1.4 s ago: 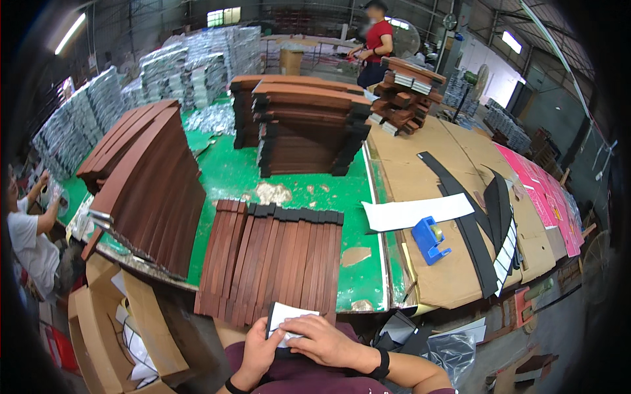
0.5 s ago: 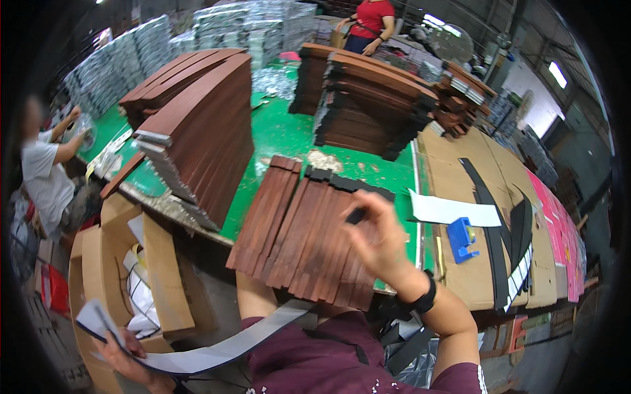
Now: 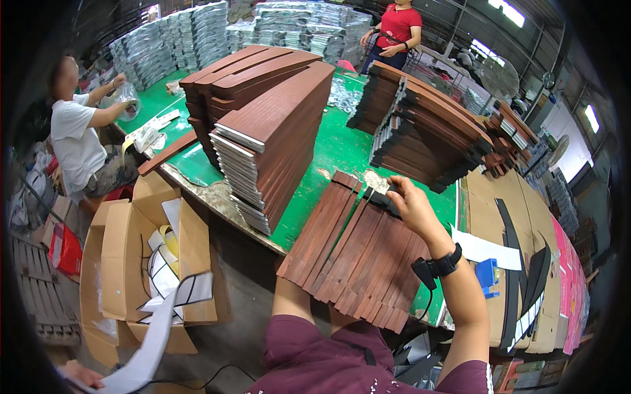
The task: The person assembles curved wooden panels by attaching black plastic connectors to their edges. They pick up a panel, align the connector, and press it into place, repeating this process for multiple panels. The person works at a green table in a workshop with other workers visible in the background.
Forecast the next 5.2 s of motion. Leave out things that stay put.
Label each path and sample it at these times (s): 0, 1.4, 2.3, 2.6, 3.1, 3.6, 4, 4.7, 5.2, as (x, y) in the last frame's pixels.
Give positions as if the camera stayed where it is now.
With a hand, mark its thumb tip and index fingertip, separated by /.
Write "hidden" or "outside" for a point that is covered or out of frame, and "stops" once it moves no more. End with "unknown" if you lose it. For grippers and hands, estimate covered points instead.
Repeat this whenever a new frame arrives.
black adhesive pad strip with white backing: (143, 362) (343, 294) (343, 292) (344, 292) (345, 292) (294, 266) (285, 266) (320, 281) (343, 294)
small black adhesive pad: (393, 188) (363, 191) stops
small black adhesive pad: hidden hidden hidden hidden hidden hidden hidden (354, 250) (372, 182)
right hand: (387, 194)/(393, 176) (358, 200)/(365, 180) (361, 200)/(365, 186) (361, 200)/(364, 186) (364, 202)/(369, 172) (354, 230)/(342, 213) (319, 275)/(300, 261) (347, 268)/(357, 239) (373, 191)/(372, 175)

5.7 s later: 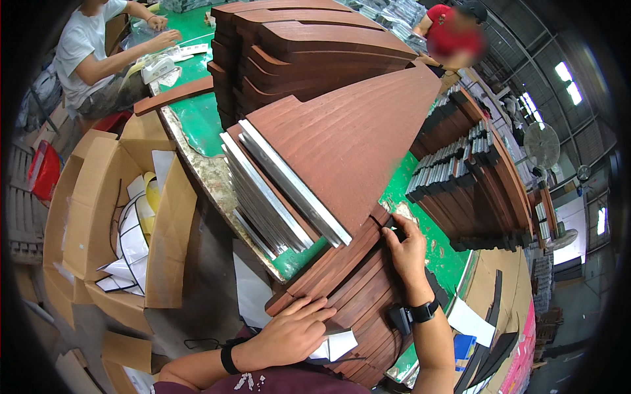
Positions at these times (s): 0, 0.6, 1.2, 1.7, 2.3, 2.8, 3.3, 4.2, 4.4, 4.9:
black adhesive pad strip with white backing: (332, 347) (333, 347) (333, 347) (334, 347) (333, 344) (292, 310) (288, 317) (285, 308) (283, 307) (295, 311)
left hand: (324, 340)/(318, 331) (324, 341)/(315, 334) (323, 341)/(314, 336) (324, 341)/(313, 335) (317, 342)/(311, 335) (284, 300)/(295, 290) (279, 297)/(293, 292) (279, 288)/(292, 287) (280, 290)/(292, 287) (287, 300)/(297, 293)
right hand: (384, 231)/(394, 216) (384, 231)/(395, 218) (385, 233)/(394, 218) (384, 232)/(395, 219) (386, 238)/(399, 212) (346, 337)/(334, 325) (328, 343)/(316, 328) (326, 331)/(317, 319) (326, 332)/(324, 325) (392, 219)/(406, 205)

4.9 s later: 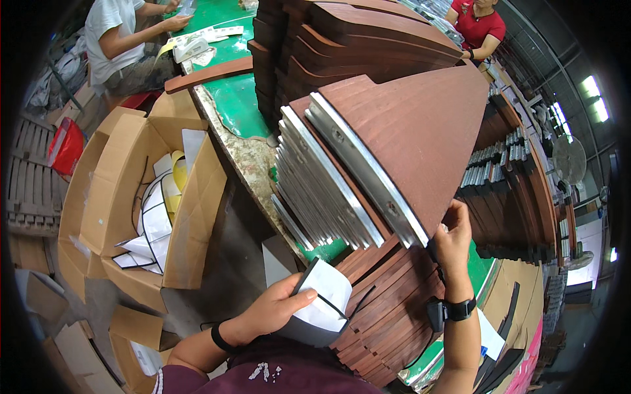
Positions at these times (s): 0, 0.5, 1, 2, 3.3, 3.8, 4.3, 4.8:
black adhesive pad strip with white backing: (319, 304) (318, 303) (319, 304) (320, 305) (319, 304) (310, 303) (312, 299) (303, 312)
small black adhesive pad: hidden hidden (426, 226) (423, 221) (422, 220) (427, 229) (429, 246) (429, 246)
left hand: (314, 292)/(324, 285) (312, 294)/(322, 285) (312, 295)/(321, 285) (312, 295)/(319, 287) (313, 296)/(321, 286) (301, 293)/(311, 284) (317, 286)/(328, 283) (291, 300)/(295, 308)
right hand: (426, 218)/(440, 205) (411, 225)/(423, 209) (413, 227)/(423, 209) (414, 223)/(424, 208) (413, 223)/(422, 204) (425, 234)/(436, 207) (321, 342)/(310, 326) (307, 331)/(308, 315)

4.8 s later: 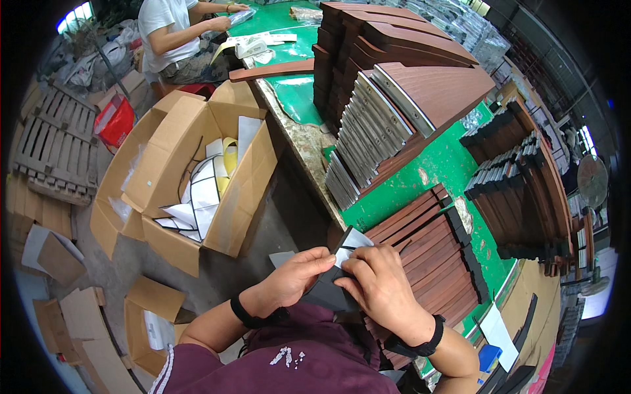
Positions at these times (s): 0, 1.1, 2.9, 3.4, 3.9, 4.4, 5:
black adhesive pad strip with white backing: (340, 266) (376, 289) (377, 297) (380, 295) (379, 295) (379, 294) (369, 245)
small black adhesive pad: hidden (460, 191) (436, 193) (438, 191) (437, 191) (435, 192) (442, 191)
left hand: (331, 256)/(332, 264) (355, 281)/(346, 276) (360, 288)/(354, 280) (365, 284)/(352, 278) (364, 284)/(353, 279) (362, 279)/(356, 275) (341, 238)/(339, 246)
right hand: (342, 284)/(346, 264) (453, 196)/(464, 187) (433, 203)/(444, 191) (433, 199)/(445, 188) (434, 199)/(444, 188) (434, 204)/(440, 182) (395, 282)/(389, 264)

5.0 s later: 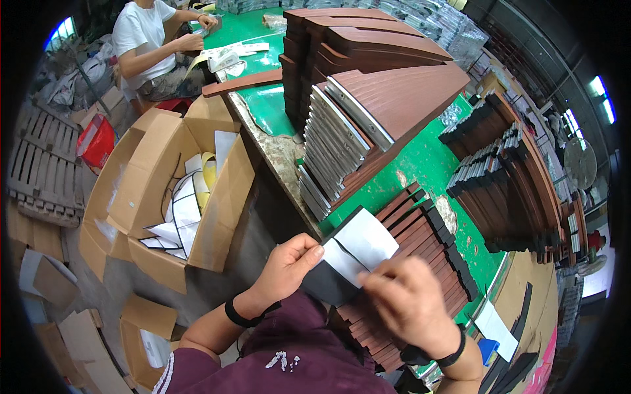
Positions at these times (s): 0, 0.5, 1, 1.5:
black adhesive pad strip with white backing: (347, 256) (351, 261) (357, 301) (357, 302)
small black adhesive pad: hidden hidden (440, 197) (422, 196)
left hand: (320, 249)/(319, 257) (324, 265)/(323, 266) (341, 290)/(328, 285) (345, 291)/(330, 287)
right hand: (375, 292)/(367, 276) (334, 303)/(327, 288) (434, 206)/(448, 189) (414, 199)/(425, 188)

